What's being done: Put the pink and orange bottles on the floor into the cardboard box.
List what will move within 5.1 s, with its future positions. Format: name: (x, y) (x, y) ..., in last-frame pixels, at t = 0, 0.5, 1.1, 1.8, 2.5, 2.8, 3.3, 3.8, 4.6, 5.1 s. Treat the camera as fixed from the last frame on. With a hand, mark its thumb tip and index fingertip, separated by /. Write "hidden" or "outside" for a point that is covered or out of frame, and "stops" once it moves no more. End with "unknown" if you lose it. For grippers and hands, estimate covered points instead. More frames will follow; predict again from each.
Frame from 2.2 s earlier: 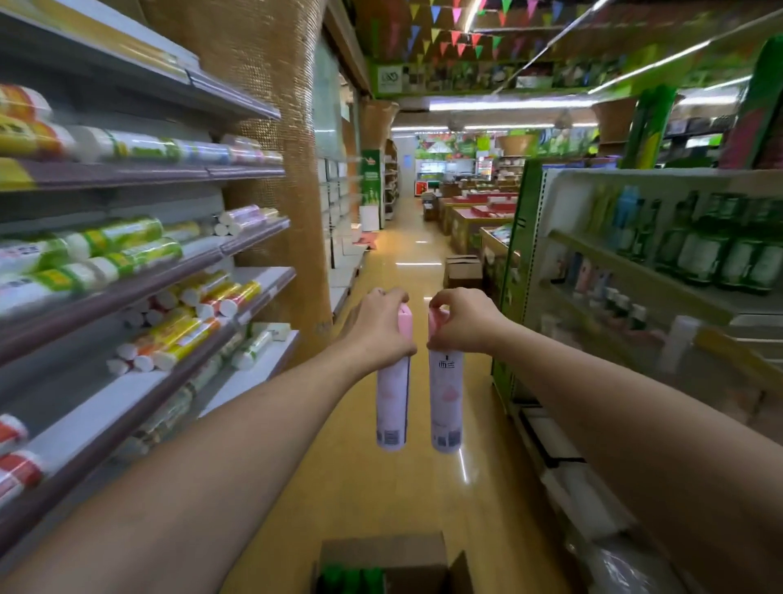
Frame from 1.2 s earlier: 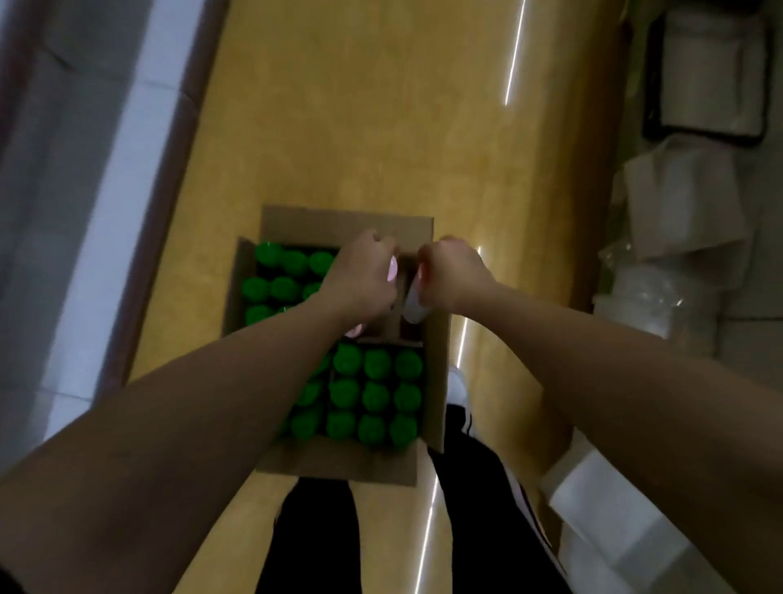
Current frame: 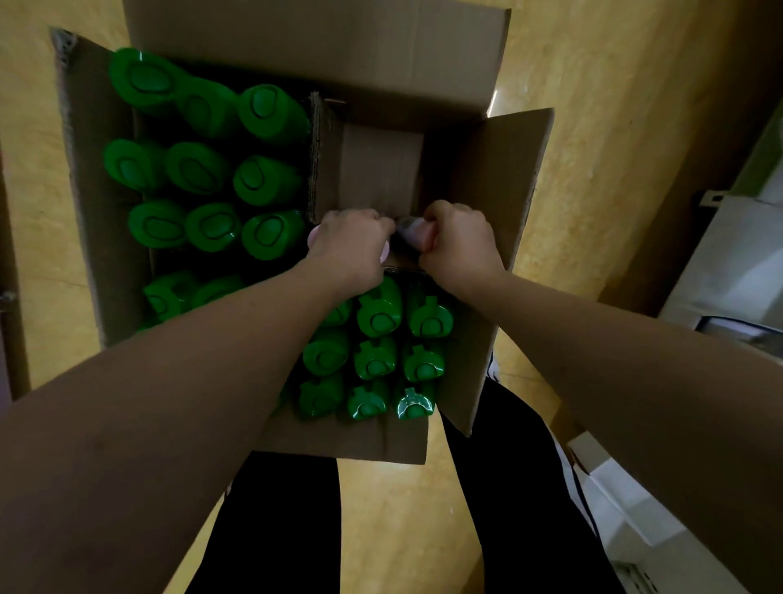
pink-capped spray bottle: (417, 233) (404, 246) (409, 264) stops
left hand: (373, 259)/(386, 248) (367, 274)/(385, 215) (299, 201)/(292, 60) unknown
right hand: (428, 245)/(430, 224) (402, 262)/(403, 232) (364, 254)/(386, 152) unknown

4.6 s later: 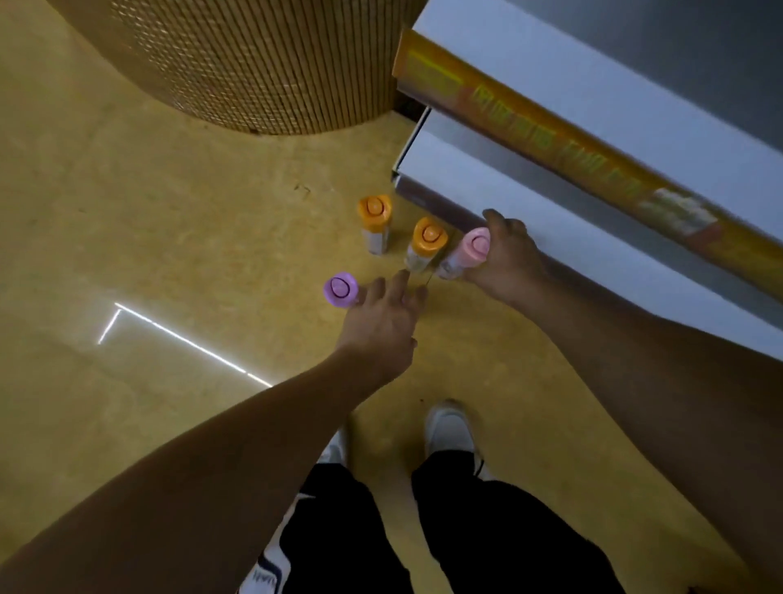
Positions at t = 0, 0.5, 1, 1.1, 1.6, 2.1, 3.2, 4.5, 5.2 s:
pink-capped floral spray bottle: (466, 252) (482, 270) outside hidden hidden hidden hidden outside outside
left hand: (413, 339)/(420, 282) (377, 335)/(405, 316) outside unknown
right hand: (460, 269)/(486, 217) (485, 281)/(494, 251) outside unknown

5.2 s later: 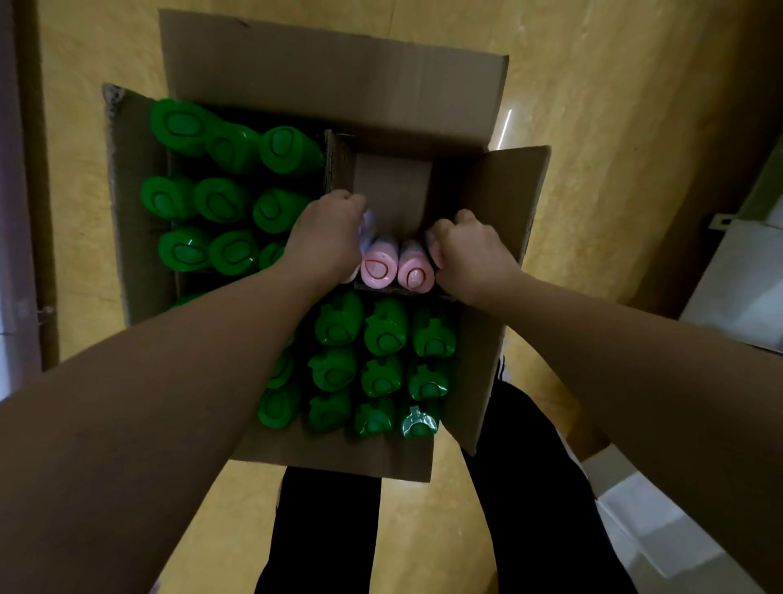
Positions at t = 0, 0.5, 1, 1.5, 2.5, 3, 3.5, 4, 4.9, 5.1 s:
pink-capped floral spray bottle: (433, 245) (400, 221) (381, 228) (388, 237) stops
purple-capped lavender spray bottle: (366, 229) (362, 228) (358, 227) (343, 232) stops
left hand: (361, 234)/(355, 220) (368, 235)/(358, 223) (352, 254)/(349, 198) (325, 243)/(320, 171) unknown
right hand: (441, 258)/(438, 234) (398, 234)/(405, 201) (367, 251)/(390, 199) (387, 250)/(404, 174) unknown

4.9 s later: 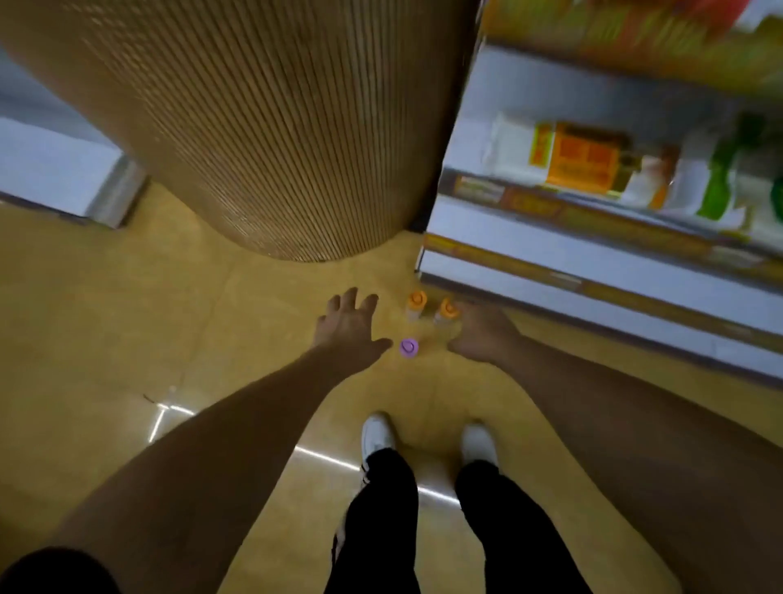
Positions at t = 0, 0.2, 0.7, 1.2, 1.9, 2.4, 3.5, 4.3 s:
purple-capped spray bottle: (409, 348) (409, 348) (416, 351) (412, 349) outside hidden hidden outside
orange-capped spray bottle: (447, 312) (447, 312) (447, 312) (456, 329) outside hidden hidden outside
left hand: (392, 340)/(371, 291) (409, 346)/(392, 307) (417, 366)/(414, 333) (407, 358)/(411, 341) unknown
right hand: (444, 345)/(446, 314) (442, 338)/(444, 309) (444, 331)/(445, 299) (456, 335)/(458, 317) unknown

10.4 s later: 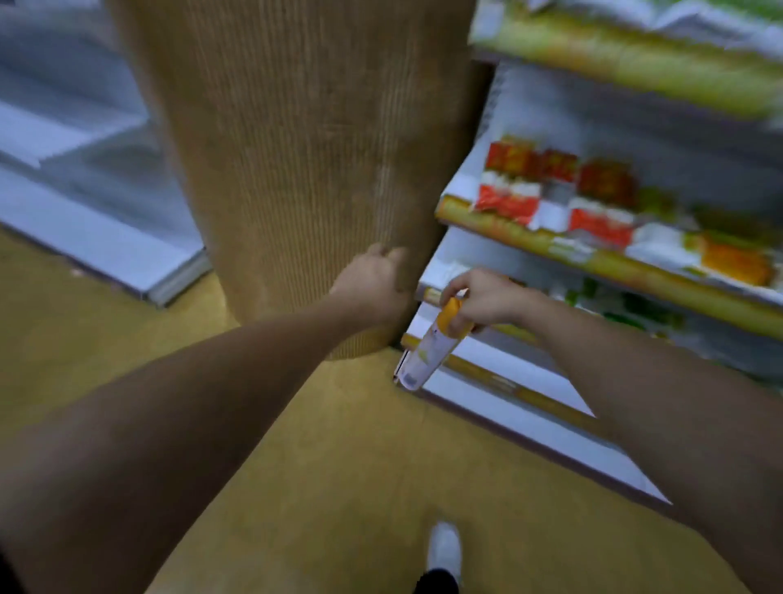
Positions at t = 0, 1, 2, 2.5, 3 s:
orange-capped spray bottle: (434, 345) hidden outside outside outside

